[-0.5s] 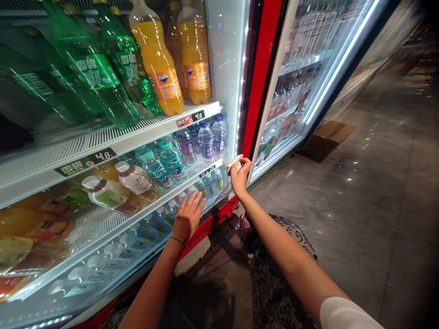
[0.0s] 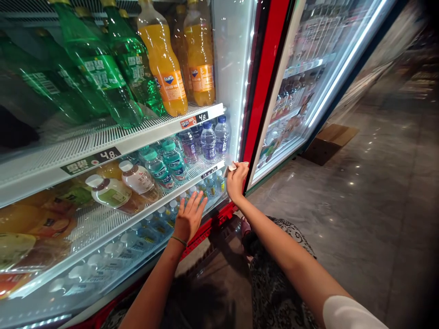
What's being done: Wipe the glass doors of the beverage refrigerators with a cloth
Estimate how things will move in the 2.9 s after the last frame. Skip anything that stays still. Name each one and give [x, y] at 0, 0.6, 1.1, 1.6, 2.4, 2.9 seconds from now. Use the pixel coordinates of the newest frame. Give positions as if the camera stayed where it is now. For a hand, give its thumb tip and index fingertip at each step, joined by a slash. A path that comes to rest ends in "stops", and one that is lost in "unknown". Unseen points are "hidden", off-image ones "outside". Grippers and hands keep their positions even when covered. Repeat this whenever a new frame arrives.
white cleaning cloth: [235, 166] [214, 186] [223, 174] [223, 172] [209, 185] [235, 168]
left hand: [199, 210]/[207, 198] [196, 205]/[201, 191] [194, 204]/[199, 189] [195, 203]/[199, 189] [191, 203]/[195, 188] [195, 200]/[198, 186]
right hand: [230, 173]/[229, 167] [219, 181]/[215, 178] [220, 178]/[218, 174] [223, 171]/[221, 169] [214, 177]/[211, 177] [235, 162]/[235, 159]

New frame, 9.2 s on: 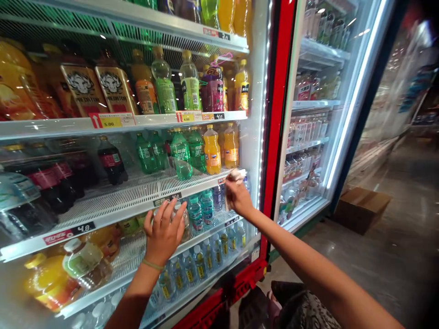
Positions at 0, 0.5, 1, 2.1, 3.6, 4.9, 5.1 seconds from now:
white cleaning cloth: [235, 176] [206, 183] [260, 143] [213, 172] [103, 202] outside outside
left hand: [182, 218]/[186, 203] [173, 181]/[177, 162] [176, 183]/[178, 163] [168, 185]/[174, 166] [14, 208]/[3, 179] outside outside
right hand: [229, 192]/[224, 181] [200, 200]/[194, 185] [248, 149]/[261, 133] [208, 190]/[202, 176] [117, 222]/[87, 216] outside outside

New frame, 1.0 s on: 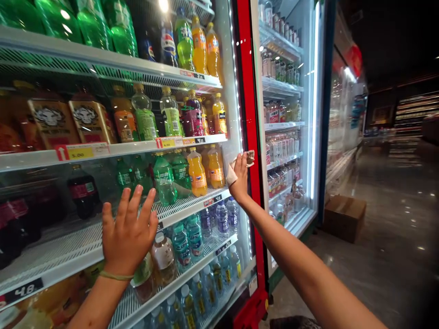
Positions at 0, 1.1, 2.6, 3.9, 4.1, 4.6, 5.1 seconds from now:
white cleaning cloth: [240, 164] [197, 196] [56, 252] outside outside [23, 184] [216, 148]
left hand: [154, 214]/[155, 193] [144, 218]/[149, 197] outside unknown
right hand: [230, 170]/[240, 154] [192, 217]/[185, 202] [72, 277]/[27, 276] outside outside [25, 239]/outside [205, 168]/[204, 151]

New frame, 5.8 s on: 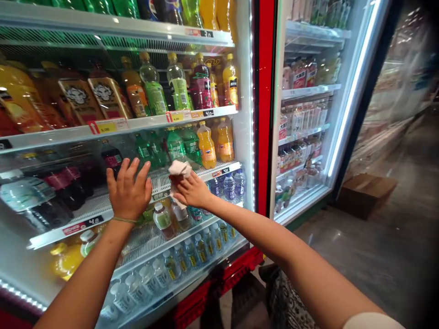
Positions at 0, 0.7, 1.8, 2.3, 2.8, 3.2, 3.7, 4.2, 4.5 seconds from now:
white cleaning cloth: [180, 171] [258, 187] [248, 202] [248, 163] [267, 64] outside outside outside outside
left hand: [150, 182]/[149, 164] [217, 189]/[226, 175] [218, 190]/[226, 175] [220, 190]/[224, 176] [227, 94]/[231, 84] outside outside outside outside
right hand: [175, 193]/[171, 177] [244, 192]/[252, 182] [243, 216]/[240, 199] [244, 174]/[240, 161] [262, 78]/[261, 65] outside outside outside outside

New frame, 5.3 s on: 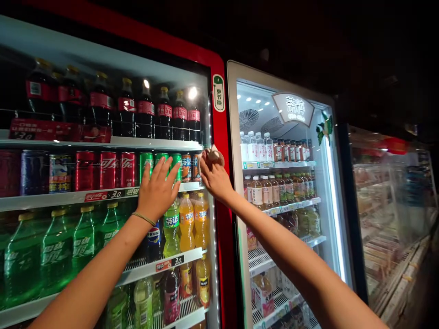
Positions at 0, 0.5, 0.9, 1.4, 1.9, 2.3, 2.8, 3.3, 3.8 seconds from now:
white cleaning cloth: [213, 157] [207, 135] [204, 173] [204, 159] [211, 167] [210, 193] [207, 235] [204, 258] [205, 270]
left hand: [178, 183]/[181, 164] [175, 176]/[176, 156] [174, 176]/[175, 156] [174, 176]/[175, 157] [175, 177]/[176, 157] [175, 183]/[176, 163] [176, 197]/[175, 175] [176, 235]/[178, 213] [176, 237]/[178, 216]
right hand: [199, 180]/[197, 164] [194, 154]/[194, 136] [194, 191]/[192, 174] [191, 181]/[191, 162] [194, 194]/[196, 173] [197, 218]/[198, 200] [196, 256]/[195, 234] [195, 277]/[195, 259] [194, 288]/[191, 270]

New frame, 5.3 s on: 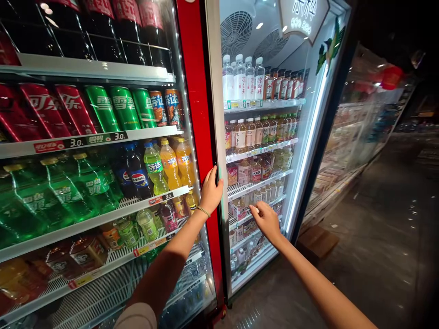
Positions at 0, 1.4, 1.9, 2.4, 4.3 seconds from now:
white cleaning cloth: hidden [236, 185] [255, 196] [363, 272] outside
silver-framed glass refrigerator door: [269, 151] [272, 151] [284, 155] [349, 170] outside
right hand: [249, 205]/[255, 214] [220, 191]/[227, 174] [234, 204]/[242, 185] [342, 264]/[364, 251] outside

